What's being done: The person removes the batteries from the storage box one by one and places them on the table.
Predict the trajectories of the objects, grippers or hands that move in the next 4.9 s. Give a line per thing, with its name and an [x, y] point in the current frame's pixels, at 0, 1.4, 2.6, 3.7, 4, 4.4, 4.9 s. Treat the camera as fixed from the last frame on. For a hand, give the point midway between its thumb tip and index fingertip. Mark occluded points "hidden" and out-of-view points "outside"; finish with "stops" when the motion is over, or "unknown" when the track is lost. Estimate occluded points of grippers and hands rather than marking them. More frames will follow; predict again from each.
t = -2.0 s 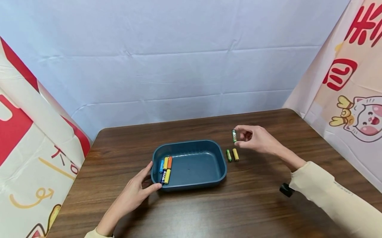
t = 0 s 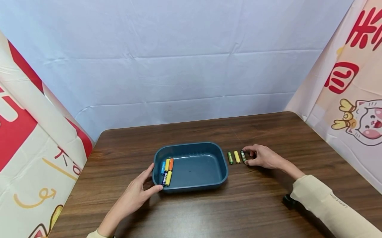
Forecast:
right hand: [248, 157] [235, 147] [183, 161] [176, 163] [175, 163] stops

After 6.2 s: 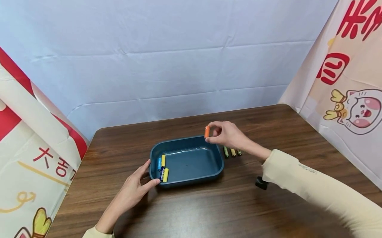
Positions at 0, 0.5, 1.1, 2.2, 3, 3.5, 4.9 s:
orange battery: [207, 132] [237, 132] [244, 146] stops
right hand: [211, 136] [241, 136] [247, 147] [247, 149] [248, 149] [244, 140] [172, 172]

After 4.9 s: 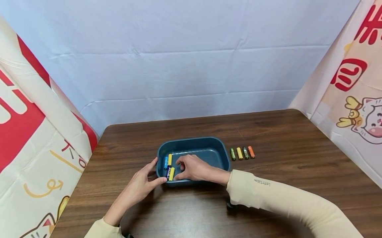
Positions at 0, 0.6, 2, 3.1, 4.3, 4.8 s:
yellow battery: [172, 174] [172, 174] [173, 166] [211, 142] [255, 147] [256, 151]
right hand: [179, 172] [177, 174] [177, 166] [216, 144] [259, 149] [260, 152]

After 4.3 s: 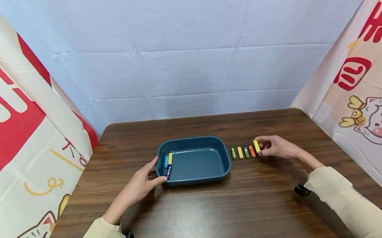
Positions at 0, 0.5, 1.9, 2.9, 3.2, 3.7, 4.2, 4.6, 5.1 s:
right hand: [261, 149] [261, 152] [261, 151] [217, 143] [198, 145] [180, 153] [176, 157] stops

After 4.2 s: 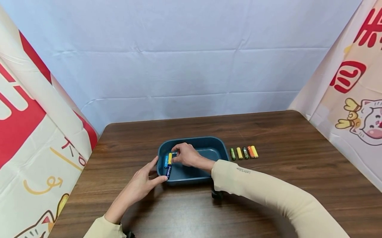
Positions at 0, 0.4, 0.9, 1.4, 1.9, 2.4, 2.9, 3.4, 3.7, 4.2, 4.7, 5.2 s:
yellow battery: [170, 158] [170, 158] [170, 158] [169, 159] [171, 157] [178, 151] [204, 140] [230, 137] [243, 138] [257, 145] [261, 149] [262, 150]
right hand: [176, 156] [175, 157] [174, 159] [173, 159] [175, 157] [182, 153] [208, 142] [234, 139] [246, 140] [260, 146] [263, 151] [264, 152]

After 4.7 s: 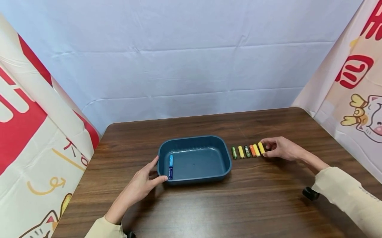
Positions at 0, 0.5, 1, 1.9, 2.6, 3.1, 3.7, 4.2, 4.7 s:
right hand: [265, 150] [266, 151] [267, 150] [266, 146] [224, 141] [189, 157] [179, 172] [176, 173] [174, 173]

